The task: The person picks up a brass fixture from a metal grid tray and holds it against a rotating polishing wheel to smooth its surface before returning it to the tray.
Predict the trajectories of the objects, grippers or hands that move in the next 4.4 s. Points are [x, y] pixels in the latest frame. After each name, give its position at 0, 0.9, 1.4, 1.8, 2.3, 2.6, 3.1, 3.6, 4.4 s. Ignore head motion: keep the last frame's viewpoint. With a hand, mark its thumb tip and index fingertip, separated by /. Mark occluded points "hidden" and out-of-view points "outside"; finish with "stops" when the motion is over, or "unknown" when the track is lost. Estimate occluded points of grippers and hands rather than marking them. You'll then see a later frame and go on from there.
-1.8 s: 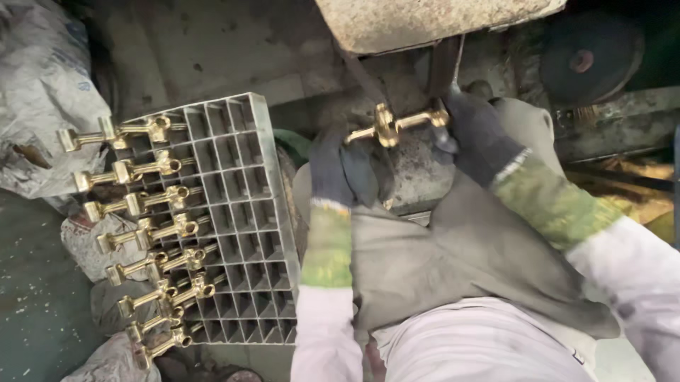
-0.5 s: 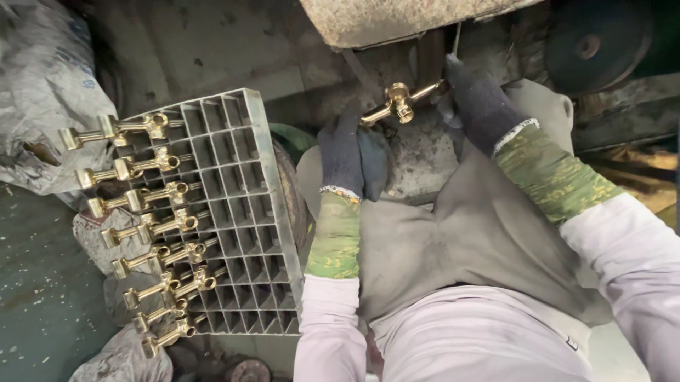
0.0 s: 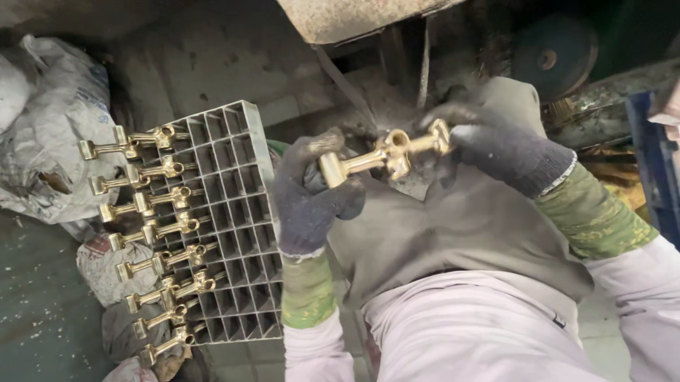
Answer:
brass faucet fixture: [394, 153] [427, 124] [424, 115] [422, 121] [418, 120] [435, 130] [453, 138] [425, 124] [421, 120]
dark blue-grey rag: [351, 199] [382, 156] [394, 140] [392, 142] [389, 144] [384, 165] [431, 208] hidden hidden
left hand: [367, 187]/[340, 142] [408, 112]/[402, 106] [400, 89]/[409, 91] [401, 105]/[403, 111] [392, 95]/[400, 97] [382, 109]/[402, 123] [413, 154]/[429, 159] [408, 98]/[405, 109] [398, 98]/[399, 101]
right hand: [446, 141]/[422, 128] [426, 145]/[423, 98] [410, 126]/[408, 124] [421, 142]/[413, 114] [407, 134]/[400, 127] [444, 101]/[426, 121] [427, 161]/[436, 110] [413, 146]/[401, 123] [421, 137]/[412, 112]

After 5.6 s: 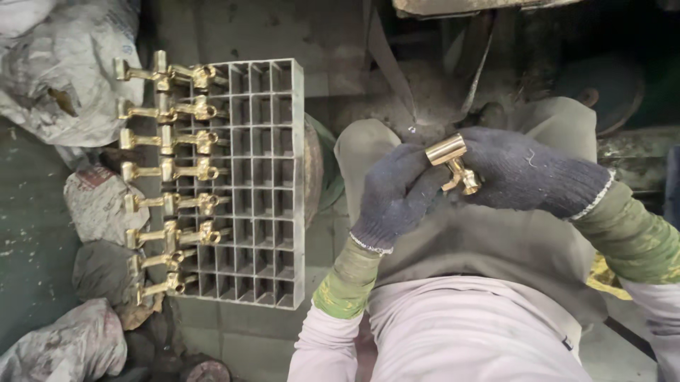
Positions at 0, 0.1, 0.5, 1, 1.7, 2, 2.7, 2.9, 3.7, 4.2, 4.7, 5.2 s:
brass faucet fixture: [462, 175] [455, 175] [365, 219] [195, 286] [194, 273] [204, 253] stops
pinkish-brown polishing compound bar: hidden hidden hidden hidden hidden hidden outside outside [517, 72] outside outside outside
left hand: [445, 168]/[443, 150] [442, 184]/[431, 158] [350, 247]/[321, 221] [186, 297]/[167, 292] [153, 266]/[152, 295] [167, 265]/[150, 254] [390, 118]/[369, 113] [397, 119]/[388, 106] [378, 118]/[376, 106] [412, 102]/[402, 96] [421, 93]/[408, 92] [411, 98]/[399, 102]
right hand: [456, 199]/[437, 157] [452, 199]/[436, 160] [392, 240]/[381, 191] [457, 183]/[458, 184] [458, 177]/[461, 161] [453, 177]/[461, 175] outside [650, 117]/outside [513, 86]/[523, 54] outside outside outside

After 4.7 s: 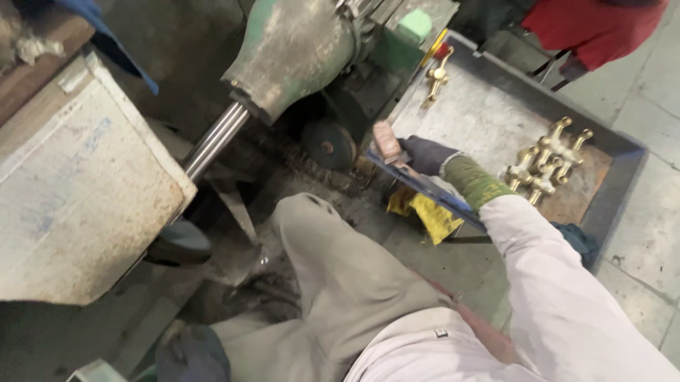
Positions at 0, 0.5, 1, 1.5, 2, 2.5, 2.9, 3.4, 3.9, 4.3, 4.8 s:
brass faucet fixture: [520, 173] [520, 173] [520, 173] [520, 173] [520, 173] [520, 173] [520, 173] [535, 169] [255, 303] [200, 312] [210, 272]
dark blue-grey rag: hidden hidden hidden hidden [251, 351] [243, 334] [225, 345] [226, 341] [270, 336] [249, 341] [239, 311]
left hand: [185, 323]/[182, 322] [183, 332]/[184, 333] [186, 340]/[193, 343] [192, 343]/[220, 337] [209, 338]/[233, 321] [244, 305]/[244, 293] [229, 324]/[224, 316] [233, 332]/[226, 324] [255, 326]/[245, 306] [219, 324]/[213, 312] [200, 296]/[205, 289]
right hand: [404, 163]/[397, 149] [392, 154]/[391, 156] [430, 144]/[430, 140] [374, 173]/[371, 173] [223, 323]/[209, 301] [321, 224]/[317, 210] [501, 186]/[504, 169] [518, 175]/[516, 173] [317, 248]/[314, 232] [244, 263]/[231, 267] [245, 239]/[240, 241]

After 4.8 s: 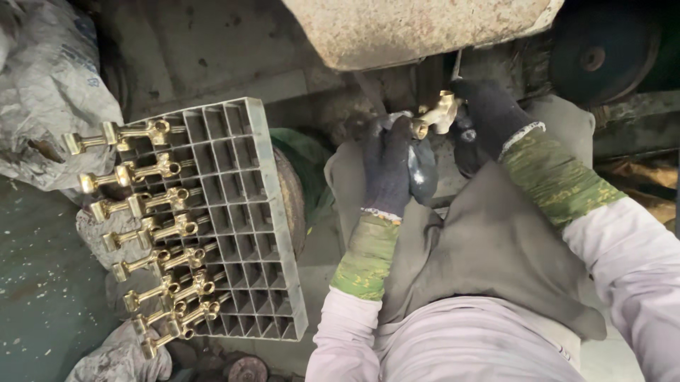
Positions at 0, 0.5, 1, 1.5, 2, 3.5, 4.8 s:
brass faucet fixture: [441, 114] [451, 111] [389, 155] [351, 116] [395, 209] [435, 115] [361, 118]
dark blue-grey rag: [422, 170] [410, 157] [391, 160] [382, 153] [385, 185] [423, 173] [396, 155]
left hand: [404, 125]/[408, 121] [389, 108]/[397, 107] [386, 109]/[401, 116] [368, 103]/[375, 111] [373, 153]/[366, 134] [402, 126]/[407, 123] [383, 106]/[395, 113]
right hand: [455, 97]/[446, 93] [488, 88]/[485, 73] [474, 122]/[463, 123] [457, 121]/[470, 104] [493, 134]/[479, 119] [469, 112]/[445, 89] [460, 117]/[460, 104]

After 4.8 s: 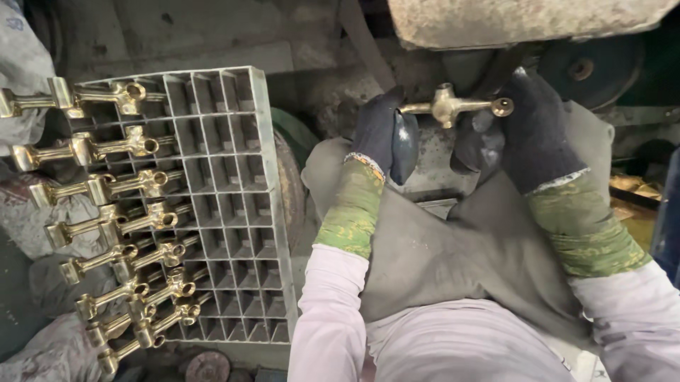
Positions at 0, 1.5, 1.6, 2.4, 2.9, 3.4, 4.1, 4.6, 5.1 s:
brass faucet fixture: [445, 106] [435, 104] [437, 102] [476, 108] [485, 117] [492, 194] [435, 110] [465, 131] [475, 108]
dark blue-grey rag: [404, 146] [404, 113] [406, 112] [460, 187] [454, 207] [450, 195] [403, 118] [392, 173] [460, 190]
left hand: [396, 92]/[405, 101] [416, 76]/[416, 72] [418, 77]/[422, 66] [496, 155]/[476, 155] [509, 163]/[483, 168] [485, 142]/[473, 120] [414, 81]/[415, 74] [417, 123]/[418, 118] [496, 155]/[485, 149]
right hand: [486, 112]/[489, 98] [435, 147]/[436, 153] [438, 136]/[439, 150] [483, 64]/[487, 41] [497, 79]/[480, 77] [514, 142]/[499, 133] [439, 155]/[433, 155] [521, 142]/[512, 125] [487, 51]/[487, 35]

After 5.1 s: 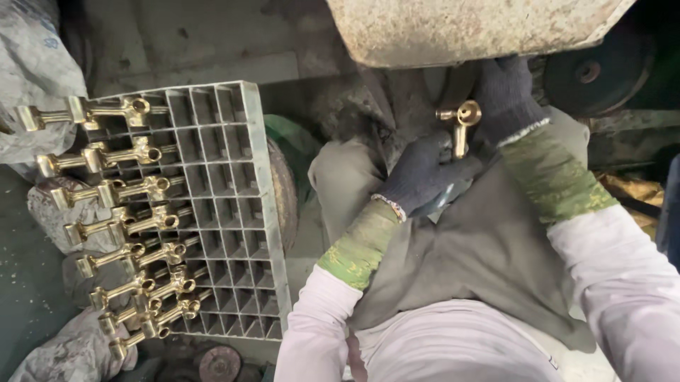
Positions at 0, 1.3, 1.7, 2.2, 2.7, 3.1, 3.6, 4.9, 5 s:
brass faucet fixture: [463, 115] [432, 117] [435, 133] [463, 117] [475, 123] [492, 192] [447, 123] [463, 118] [464, 114]
dark blue-grey rag: [442, 197] [405, 128] [386, 157] [432, 204] [433, 204] [414, 207] [415, 123] [442, 202] [442, 200]
left hand: [477, 164]/[468, 156] [415, 67]/[416, 70] [393, 107]/[394, 114] [465, 169]/[456, 169] [476, 159]/[468, 165] [465, 172]/[443, 156] [429, 67]/[423, 62] [477, 162]/[462, 170] [476, 156]/[461, 168]
right hand: [479, 57]/[480, 40] [435, 162]/[431, 166] [481, 134]/[470, 164] [477, 73]/[480, 45] [479, 90]/[472, 77] [500, 146]/[478, 147] [453, 177]/[439, 154] [476, 82]/[472, 67] [475, 82]/[470, 68]

